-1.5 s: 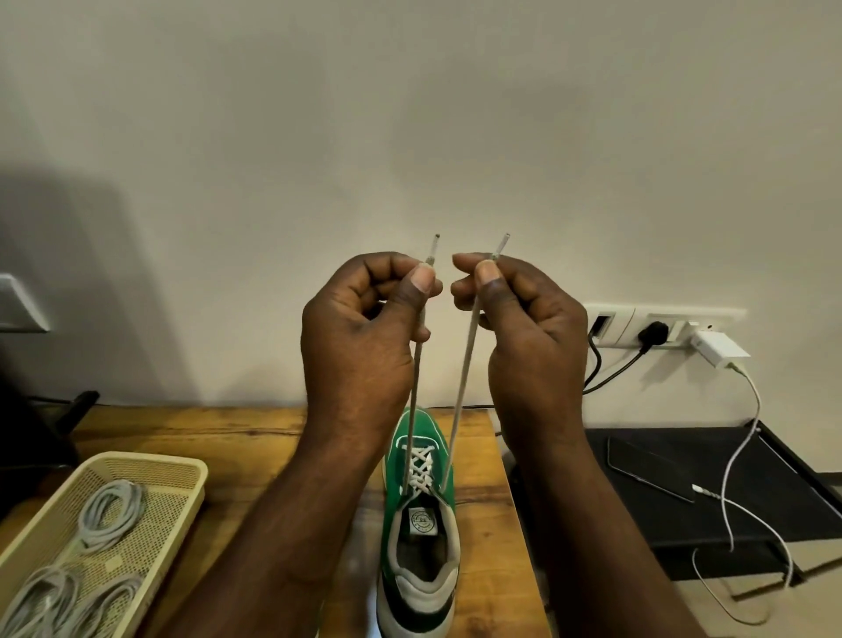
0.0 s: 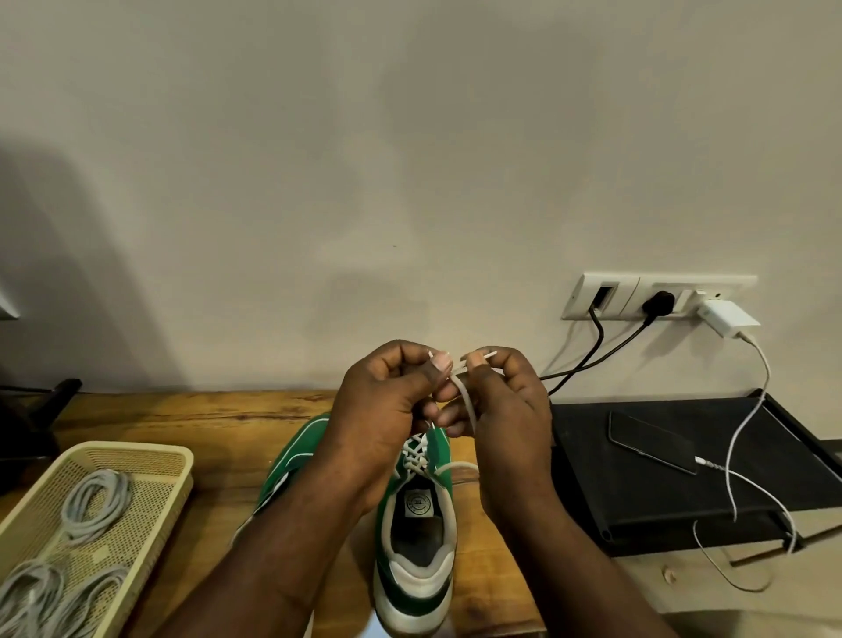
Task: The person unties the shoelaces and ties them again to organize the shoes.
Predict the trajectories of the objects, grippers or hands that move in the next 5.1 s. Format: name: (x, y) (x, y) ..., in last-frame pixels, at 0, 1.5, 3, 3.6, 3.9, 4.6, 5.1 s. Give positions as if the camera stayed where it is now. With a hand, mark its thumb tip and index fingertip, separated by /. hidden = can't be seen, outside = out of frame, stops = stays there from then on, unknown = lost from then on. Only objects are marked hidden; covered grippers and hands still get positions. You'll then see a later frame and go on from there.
light grey shoelace: (434, 424) (411, 439) (412, 480) (417, 468) (413, 470) (418, 474) (417, 477)
left hand: (440, 360)/(447, 367) (412, 349)/(406, 365) (368, 471)/(412, 446) (399, 483)/(402, 459) (330, 485)/(348, 476) (385, 476)/(384, 473) (407, 488)/(393, 494)
right hand: (481, 360)/(464, 368) (449, 366)/(434, 354) (424, 466)/(437, 465) (448, 476)/(437, 458) (513, 488)/(509, 487) (449, 476)/(461, 477) (438, 479)/(456, 488)

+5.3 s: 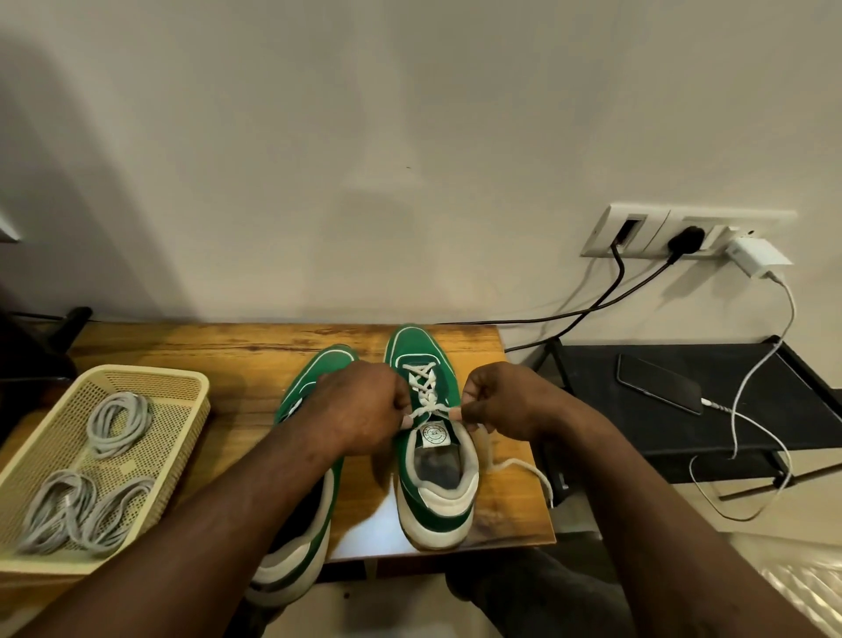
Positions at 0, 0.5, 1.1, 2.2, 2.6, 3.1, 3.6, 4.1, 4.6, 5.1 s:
green and white sneaker: (432, 441) (415, 438) (415, 438) (415, 438) (415, 438) (415, 438) (415, 438) (415, 438) (406, 432) (410, 441)
light grey shoelace: (429, 406) (427, 399) (428, 384) (427, 366) (417, 370) (409, 377) (419, 382) (408, 385) (410, 388) (412, 407)
left hand: (410, 417)/(411, 413) (408, 353)/(422, 369) (417, 351)/(418, 349) (418, 362)/(420, 354) (417, 365)/(414, 355) (412, 357)/(401, 360) (402, 365)/(406, 358) (396, 369)/(405, 367) (387, 352)/(378, 368) (387, 361)/(370, 365)
right hand: (456, 412)/(466, 414) (459, 374)/(449, 391) (452, 335)/(437, 347) (428, 361)/(439, 355) (421, 378)/(411, 361) (419, 374)/(400, 357) (430, 381)/(430, 400) (411, 385)/(414, 370) (426, 413)/(433, 411) (445, 461)/(445, 466)

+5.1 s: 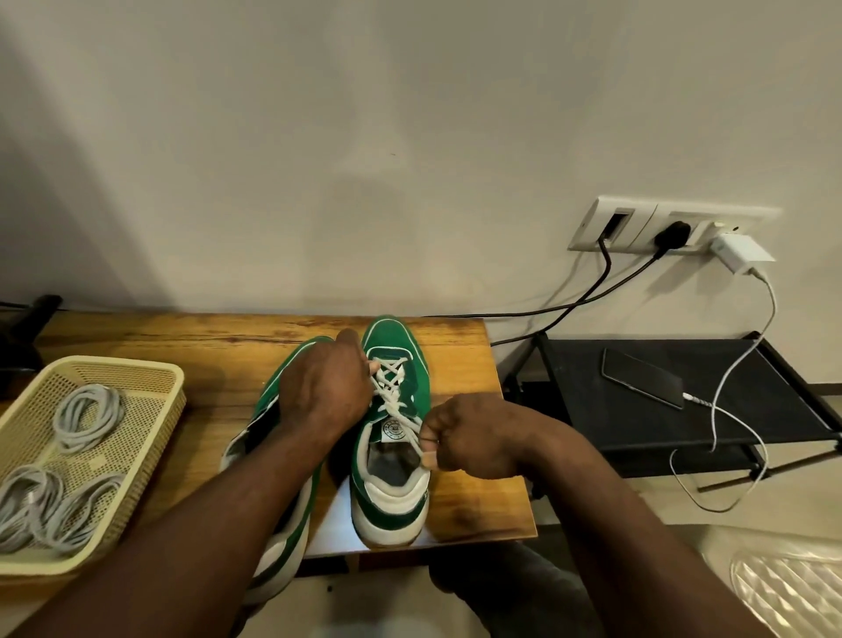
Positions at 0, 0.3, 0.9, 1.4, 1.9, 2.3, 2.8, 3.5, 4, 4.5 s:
green and white sneaker: (391, 435) (390, 440) (390, 440) (393, 432) (387, 435) (420, 443) (413, 451) (410, 422) stops
light grey shoelace: (393, 401) (392, 401) (393, 408) (398, 382) (398, 409) (430, 418) (421, 444) (437, 430) stops
left hand: (370, 354)/(353, 358) (376, 354)/(370, 363) (393, 396)/(382, 394) (401, 443)/(397, 440) (383, 418)/(384, 414) (425, 445)/(428, 430) (393, 437)/(404, 419) (106, 470)/(102, 477) (95, 457)/(94, 454) (121, 385)/(106, 364)
right hand: (427, 456)/(426, 461) (419, 445)/(424, 443) (402, 423)/(415, 415) (434, 431)/(429, 421) (402, 447)/(418, 427) (448, 454)/(454, 440) (397, 412)/(409, 389) (116, 458)/(91, 439) (82, 474)/(81, 432) (125, 430)/(128, 398)

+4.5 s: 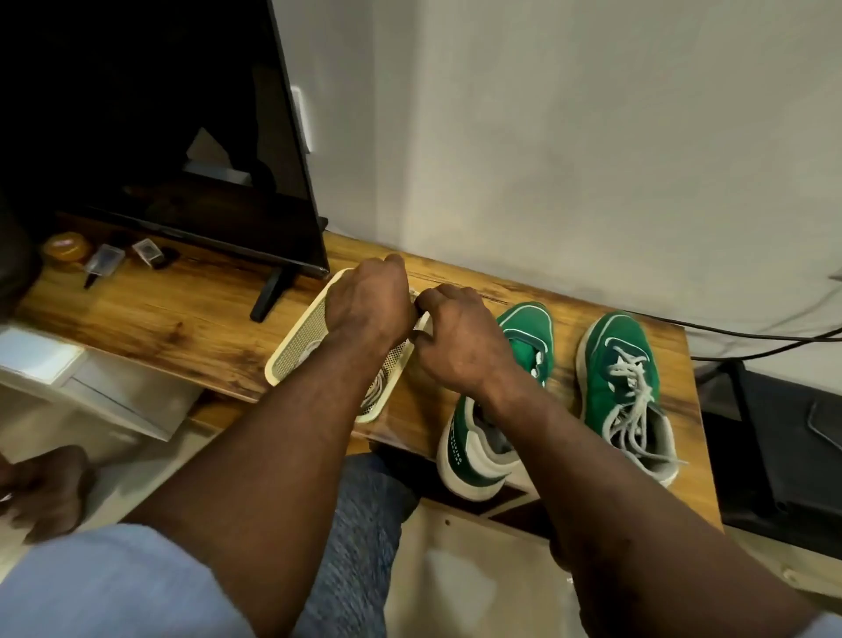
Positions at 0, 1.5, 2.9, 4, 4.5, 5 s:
green and white sneaker: (626, 399) (642, 440) (665, 423) stops
green and white sneaker: (497, 400) (541, 417) (546, 415) (549, 415) (539, 434) (541, 438)
light grey shoelace: hidden (547, 351) (575, 325) (580, 361) (589, 371) (590, 344)
left hand: (406, 298)/(397, 280) (532, 358)/(556, 331) (547, 269)/(547, 252) (560, 360)/(559, 379) (555, 403)/(566, 388) (578, 406)/(577, 406)
right hand: (414, 333)/(413, 310) (618, 414)/(635, 367) (687, 269)/(642, 296) (591, 368)/(585, 366) (588, 366)/(580, 367) (584, 391)/(577, 390)

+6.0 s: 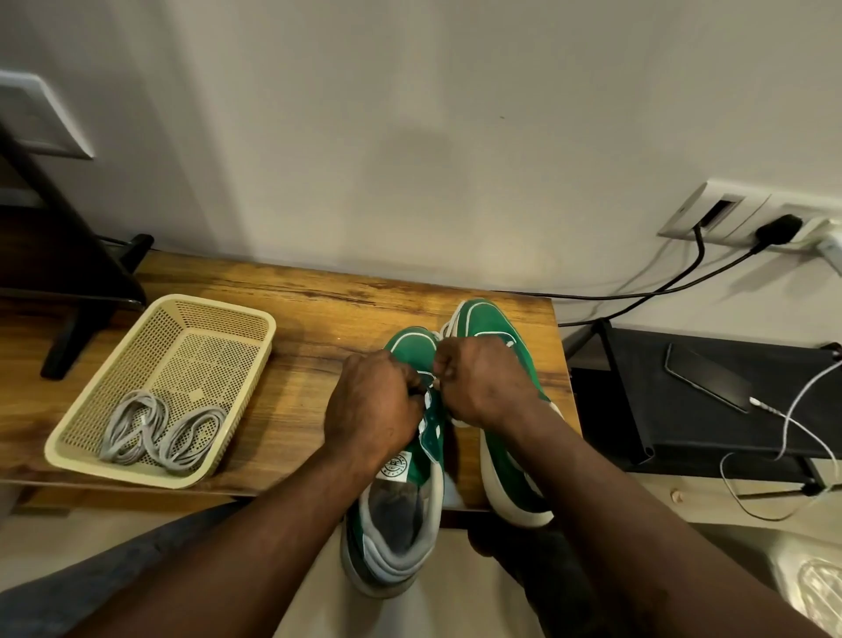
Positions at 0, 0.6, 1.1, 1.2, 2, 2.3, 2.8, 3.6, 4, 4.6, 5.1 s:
green and white sneaker: (399, 460) (397, 463) (399, 464) (398, 464) (411, 463) (408, 464) (412, 464) (435, 472) (430, 470) (429, 467) (419, 452)
light grey shoelace: (449, 332) (444, 339) (445, 368) (445, 369) (443, 358) (440, 354) (443, 351) (438, 359) (427, 359) stops
left hand: (423, 389)/(421, 378) (418, 388)/(421, 393) (424, 394)/(423, 394) (423, 394)/(422, 396) (421, 383)/(419, 379) (417, 393)/(417, 375) (424, 388)/(419, 377) (426, 386)/(419, 369) (394, 390)/(386, 391) (417, 387)/(401, 385) (392, 342)/(387, 352)
right hand: (448, 374)/(437, 372) (451, 383)/(439, 389) (457, 380)/(441, 387) (452, 379)/(438, 385) (434, 395)/(439, 391) (421, 389)/(445, 371) (428, 388)/(447, 383) (432, 392)/(450, 366) (422, 380)/(445, 375) (424, 381)/(449, 392) (453, 380)/(466, 392)

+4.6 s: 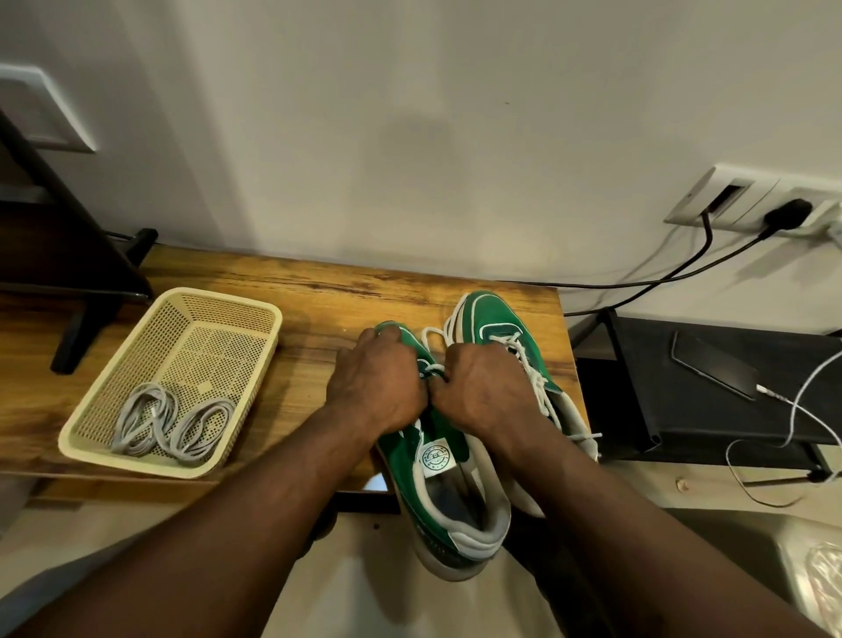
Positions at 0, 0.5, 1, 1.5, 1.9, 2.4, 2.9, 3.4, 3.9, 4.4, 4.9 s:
green and white sneaker: (438, 454) (427, 440) (420, 441) (418, 442) (416, 441) (417, 443) (410, 438) (408, 437) (385, 434) (383, 440) (396, 442)
light grey shoelace: (434, 350) (432, 346) (444, 341) (428, 310) (410, 351) (444, 345) (412, 352) (431, 368) (407, 344) (393, 348) (388, 326)
left hand: (424, 377)/(408, 375) (399, 331)/(394, 341) (434, 344)/(425, 330) (409, 253)/(405, 269) (413, 281)/(418, 296) (421, 374)/(408, 360) (454, 324)/(433, 341) (422, 370)/(410, 368) (374, 320)/(371, 335) (371, 333)/(374, 335) (375, 286)/(393, 283)
right hand: (431, 371)/(456, 381) (459, 369)/(473, 381) (443, 363)/(465, 383) (442, 367)/(459, 382) (439, 368)/(458, 385) (439, 366)/(458, 386) (443, 364)/(460, 382) (442, 362)/(461, 387) (443, 358)/(433, 366) (378, 391)/(407, 387) (421, 391)/(430, 381)

